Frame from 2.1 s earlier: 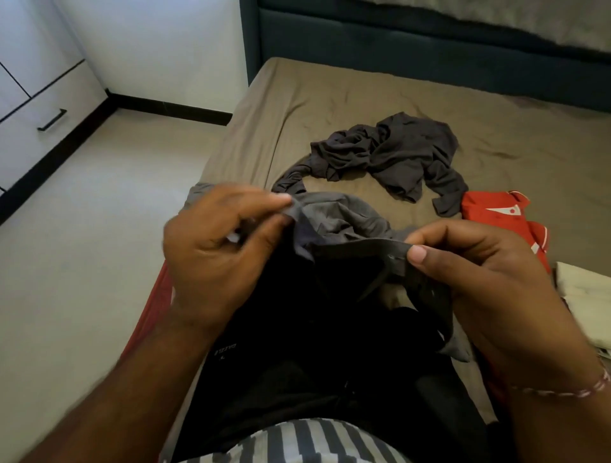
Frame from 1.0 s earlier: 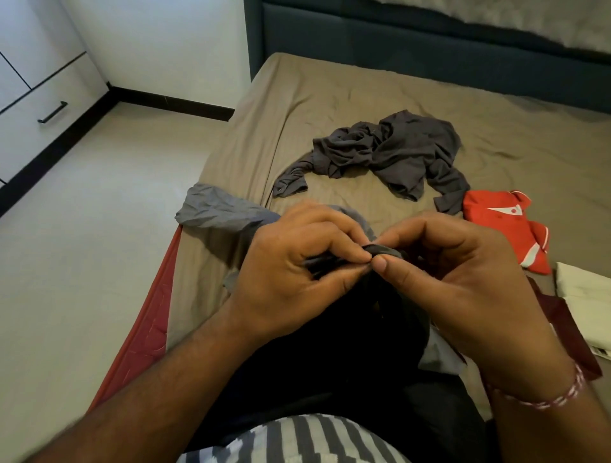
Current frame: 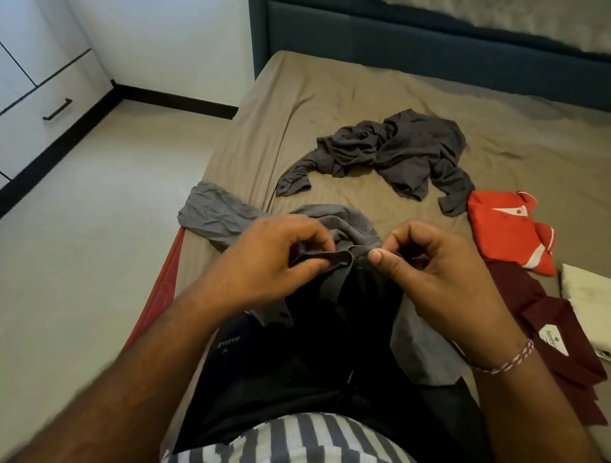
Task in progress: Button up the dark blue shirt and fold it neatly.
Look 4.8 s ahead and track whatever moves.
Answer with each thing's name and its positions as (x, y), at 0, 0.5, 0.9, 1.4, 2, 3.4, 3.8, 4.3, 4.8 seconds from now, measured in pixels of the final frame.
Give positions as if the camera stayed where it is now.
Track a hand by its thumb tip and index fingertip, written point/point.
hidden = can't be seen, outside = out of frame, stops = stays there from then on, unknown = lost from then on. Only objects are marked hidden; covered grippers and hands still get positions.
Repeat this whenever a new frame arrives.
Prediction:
grey and navy button-up shirt: (344, 277) (332, 271) (331, 267) (331, 261) (375, 278) (370, 285) (367, 286) (366, 290) (355, 286)
left hand: (326, 263)/(333, 255) (275, 229)/(278, 223) (258, 217)/(265, 205) (227, 178)/(225, 171) (361, 244)/(361, 236) (368, 251)/(365, 237) (358, 247)/(357, 237) (357, 243)/(348, 243) (344, 241)/(345, 234)
right hand: (370, 253)/(382, 260) (379, 266)/(384, 265) (381, 272)/(376, 272) (393, 262)/(385, 258) (419, 248)/(401, 236) (393, 252)/(385, 244) (386, 250)/(380, 242) (378, 252)/(372, 247) (375, 242)/(369, 244)

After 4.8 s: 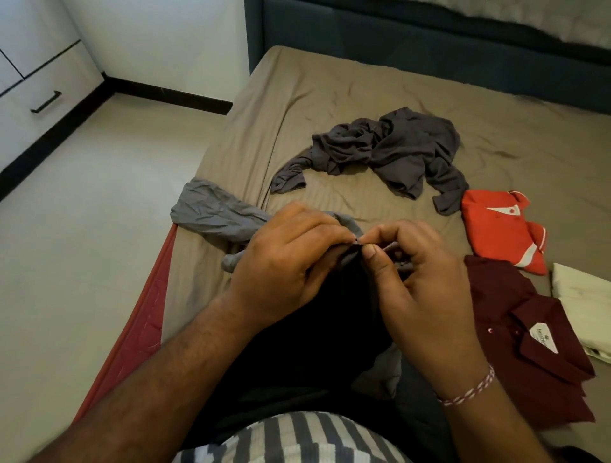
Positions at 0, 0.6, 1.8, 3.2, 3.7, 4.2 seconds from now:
grey and navy button-up shirt: (348, 286) (322, 273) (357, 298) (354, 292) (353, 299) (358, 313)
left hand: (339, 241)/(339, 233) (247, 214)/(262, 198) (358, 253)/(359, 242) (365, 264)/(359, 252) (367, 264)/(355, 255) (361, 267)/(353, 263)
right hand: (370, 242)/(363, 244) (384, 283)/(378, 274) (391, 255)/(372, 245) (369, 269)/(369, 258) (372, 261)/(394, 247) (376, 264)/(391, 255)

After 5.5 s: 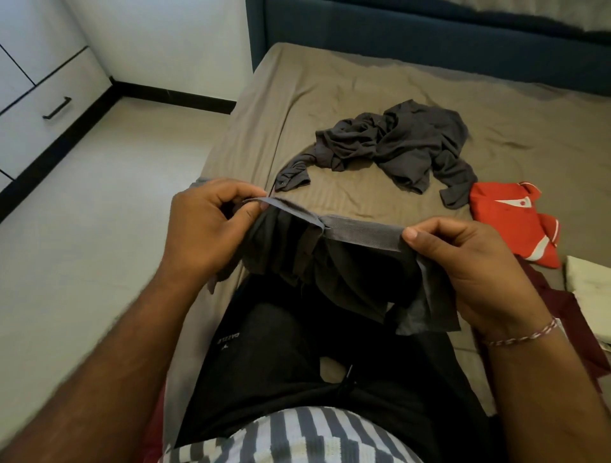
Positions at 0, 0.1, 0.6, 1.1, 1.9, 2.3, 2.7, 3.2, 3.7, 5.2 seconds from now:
grey and navy button-up shirt: (329, 263) (329, 262) (341, 270) (370, 282) (374, 296) (368, 296) (368, 295) (365, 296) (358, 283) (346, 288)
left hand: (261, 199)/(267, 187) (249, 201)/(255, 186) (308, 211)/(308, 195) (356, 237)/(358, 232) (370, 268)/(367, 261) (364, 275)/(363, 259) (372, 272)/(363, 259) (363, 273)/(367, 257) (355, 255)/(357, 238) (343, 262)/(341, 263)
right hand: (411, 233)/(402, 246) (412, 236)/(404, 240) (419, 232)/(398, 237) (411, 244)/(386, 243) (385, 262)/(381, 262) (377, 268)/(373, 263) (373, 266)/(376, 264) (376, 268)/(372, 265) (367, 261)/(368, 250) (358, 260)/(359, 253)

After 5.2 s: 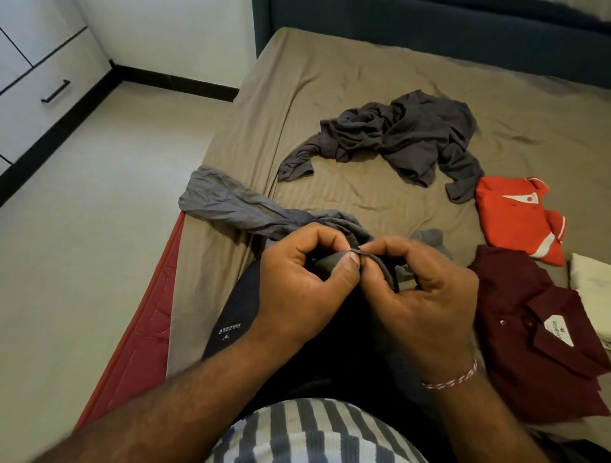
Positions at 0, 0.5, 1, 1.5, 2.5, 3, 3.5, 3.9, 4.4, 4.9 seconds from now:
grey and navy button-up shirt: (353, 282) (360, 278) (353, 274) (342, 274) (306, 289) (296, 286) (294, 295) (302, 292) (299, 277) (290, 174)
left hand: (351, 254)/(348, 255) (358, 245)/(358, 233) (345, 242)/(355, 223) (343, 224)/(342, 217) (302, 229)/(295, 215) (186, 231)/(187, 202) (256, 198)/(262, 194) (297, 276)/(287, 259) (287, 183)/(270, 180) outside
right hand: (366, 253)/(368, 246) (376, 243)/(380, 236) (361, 241)/(363, 237) (346, 257)/(358, 251) (302, 269)/(289, 256) (328, 283)/(329, 266) (338, 273)/(338, 260) (327, 314)/(317, 280) (362, 223)/(362, 214) (346, 120)/(335, 106)

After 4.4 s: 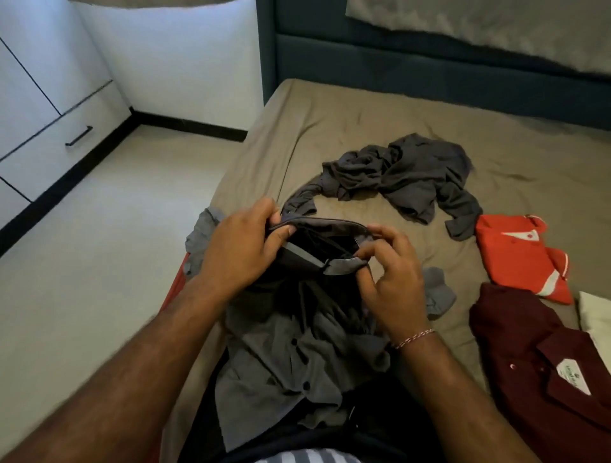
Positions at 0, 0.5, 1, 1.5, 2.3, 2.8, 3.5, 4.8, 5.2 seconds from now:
grey and navy button-up shirt: (301, 320) (292, 223) (308, 190) (303, 237) (273, 256) (263, 270) (262, 269) (260, 269) (273, 211)
left hand: (289, 228)/(273, 226) (305, 50)/(321, 28) outside (290, 197)/(330, 228) (179, 263)/(169, 226) (272, 336)/(276, 324) (182, 300)/(172, 304) (194, 288)/(199, 282) (169, 128)/(187, 118)
right hand: (362, 265)/(361, 257) (343, 172)/(333, 160) (393, 112)/(396, 121) (319, 209)/(314, 200) (286, 317)/(291, 304) (293, 311)/(288, 307) (309, 299)/(303, 284) (315, 286)/(311, 290) (364, 165)/(372, 166)

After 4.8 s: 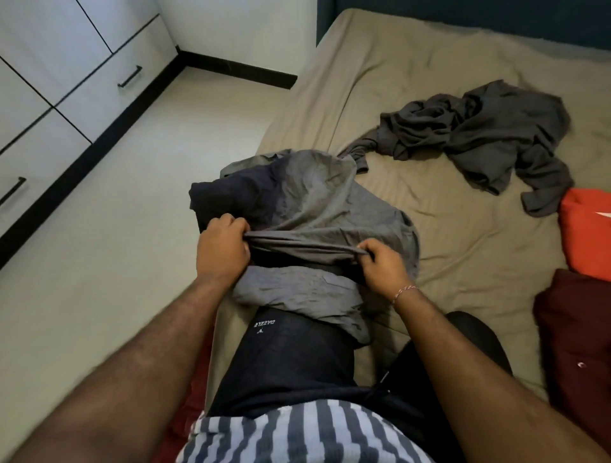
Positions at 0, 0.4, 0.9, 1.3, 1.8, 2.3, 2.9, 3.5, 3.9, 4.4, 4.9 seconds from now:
grey and navy button-up shirt: (305, 229) (327, 171) outside (421, 82) outside (445, 113) (390, 202) (401, 198) (384, 199) (374, 194) (376, 177)
left hand: (238, 242)/(244, 236) (220, 63)/(240, 51) outside outside unknown
right hand: (361, 253)/(357, 257) (447, 117)/(459, 119) outside outside unknown

